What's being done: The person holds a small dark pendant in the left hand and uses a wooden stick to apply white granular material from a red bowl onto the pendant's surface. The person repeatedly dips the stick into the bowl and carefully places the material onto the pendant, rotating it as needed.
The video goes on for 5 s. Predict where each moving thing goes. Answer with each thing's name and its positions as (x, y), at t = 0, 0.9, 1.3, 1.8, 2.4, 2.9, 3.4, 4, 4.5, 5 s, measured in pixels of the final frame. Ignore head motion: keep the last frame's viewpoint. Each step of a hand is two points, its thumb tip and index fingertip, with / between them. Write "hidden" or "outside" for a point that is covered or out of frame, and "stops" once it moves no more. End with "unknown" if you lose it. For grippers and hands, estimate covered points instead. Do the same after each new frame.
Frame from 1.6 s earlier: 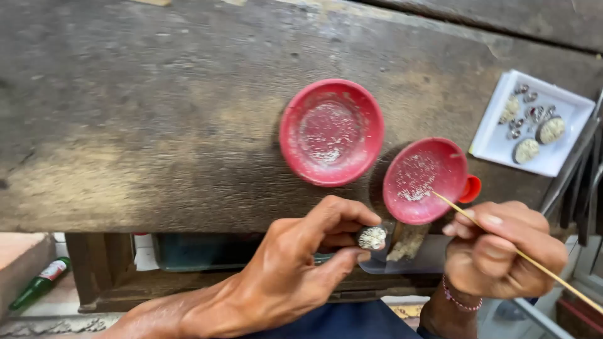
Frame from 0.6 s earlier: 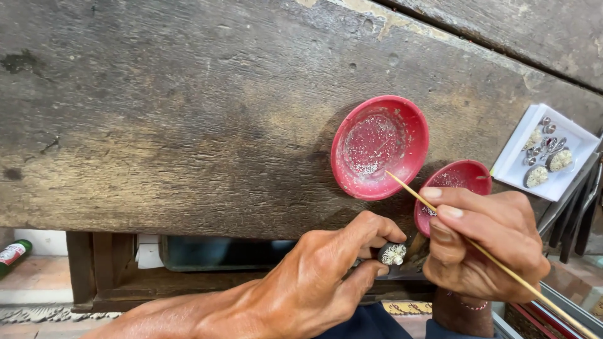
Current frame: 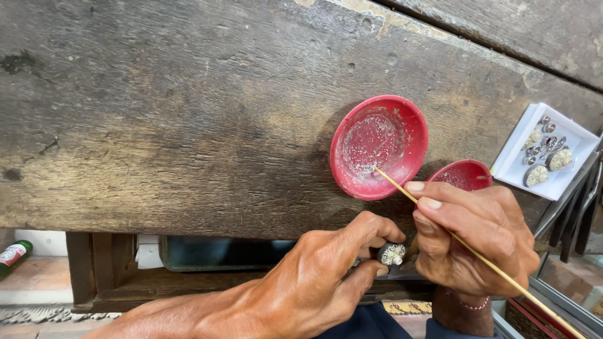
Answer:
small dark ornate pendant: (391, 254) (394, 255) (400, 253) (404, 252) (404, 251) (403, 251) (404, 251) (406, 252) (403, 256) (402, 257)
thin wooden stick: (481, 256) (501, 256) (544, 261) (538, 268) (532, 266) (532, 265) (532, 265) (541, 268) (532, 285) (527, 280)
left hand: (368, 267)/(395, 245) (370, 269)/(399, 242) (384, 267)/(405, 237) (393, 266)/(409, 234) (391, 266)/(410, 233) (389, 265)/(410, 233) (391, 266)/(409, 232) (397, 266)/(410, 235) (390, 268)/(411, 245) (385, 266)/(411, 248)
right hand: (426, 211)/(434, 212) (456, 216)/(453, 208) (523, 245)/(526, 240) (506, 238)/(500, 237) (500, 236)/(489, 229) (498, 235)/(490, 227) (500, 235)/(490, 227) (509, 247)/(504, 238) (505, 273)/(488, 263) (492, 265)/(476, 256)

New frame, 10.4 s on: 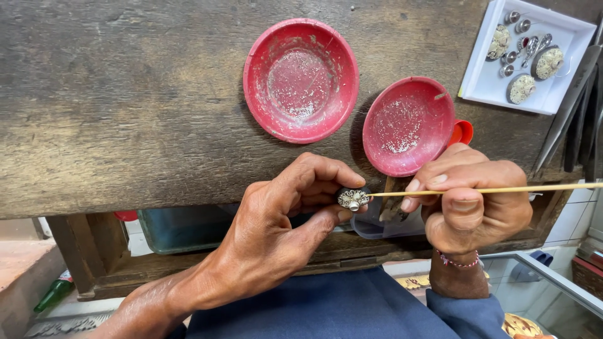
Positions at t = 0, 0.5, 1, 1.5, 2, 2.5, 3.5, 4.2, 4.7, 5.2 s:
small dark ornate pendant: (352, 199) (352, 195) (350, 193) (350, 194) (356, 189) (356, 186) (354, 185) (355, 192) stops
thin wooden stick: (485, 190) (485, 214) (483, 212) (490, 212) (556, 195) (587, 178) (580, 176) (489, 224) (490, 228) (484, 226)
left hand: (336, 213)/(356, 184) (346, 208)/(341, 185) (339, 211)/(337, 182) (353, 215)/(343, 179) (354, 212)/(358, 171) (357, 216)/(350, 170) (358, 213)/(347, 169) (354, 208)/(344, 181) stops
right hand: (463, 191)/(441, 182) (451, 205)/(437, 192) (445, 199)/(430, 190) (454, 200)/(438, 188) (567, 186)/(537, 174) (554, 149)/(528, 147) (564, 158)/(532, 154) (463, 210)/(446, 205) (456, 212)/(434, 201) (452, 214)/(430, 200)

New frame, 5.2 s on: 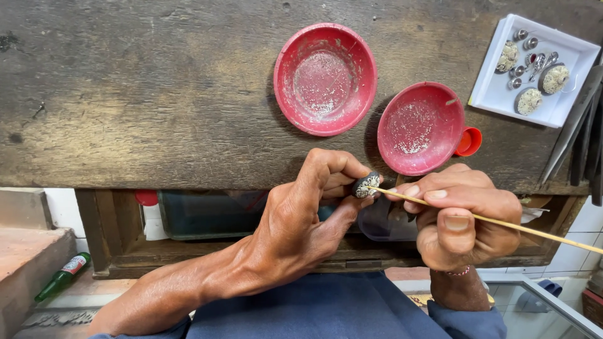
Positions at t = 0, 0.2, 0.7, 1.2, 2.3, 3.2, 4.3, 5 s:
thin wooden stick: (487, 219) (486, 219) (485, 221) (488, 227) (520, 189) (517, 188) (520, 180) (519, 180)
right hand: (457, 207)/(437, 195) (454, 206)/(434, 194) (452, 205)/(436, 196) (457, 211)/(431, 199) (484, 170)/(474, 163) (481, 169)/(472, 162) (490, 160)/(486, 156) (488, 159)/(482, 156)

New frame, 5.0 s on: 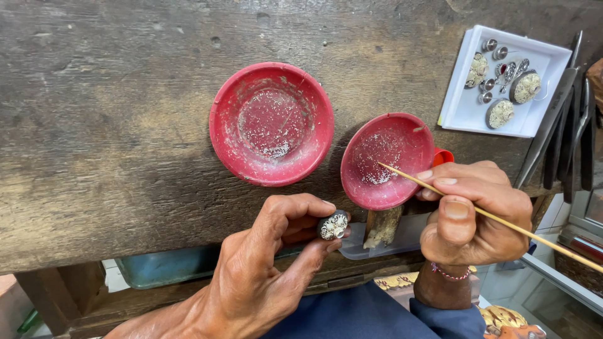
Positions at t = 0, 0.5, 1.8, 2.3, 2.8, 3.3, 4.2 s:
small dark ornate pendant: (333, 226) (332, 226) (329, 235) stops
thin wooden stick: (492, 217) (494, 215) (468, 251) (463, 255) (460, 254) stops
left hand: (325, 245)/(323, 208) (327, 243)/(321, 207) (332, 249)/(320, 224) stops
right hand: (459, 194)/(453, 185) (466, 194)/(460, 185) (444, 243)/(437, 232) (427, 244)/(422, 234) (422, 243)/(415, 233) stops

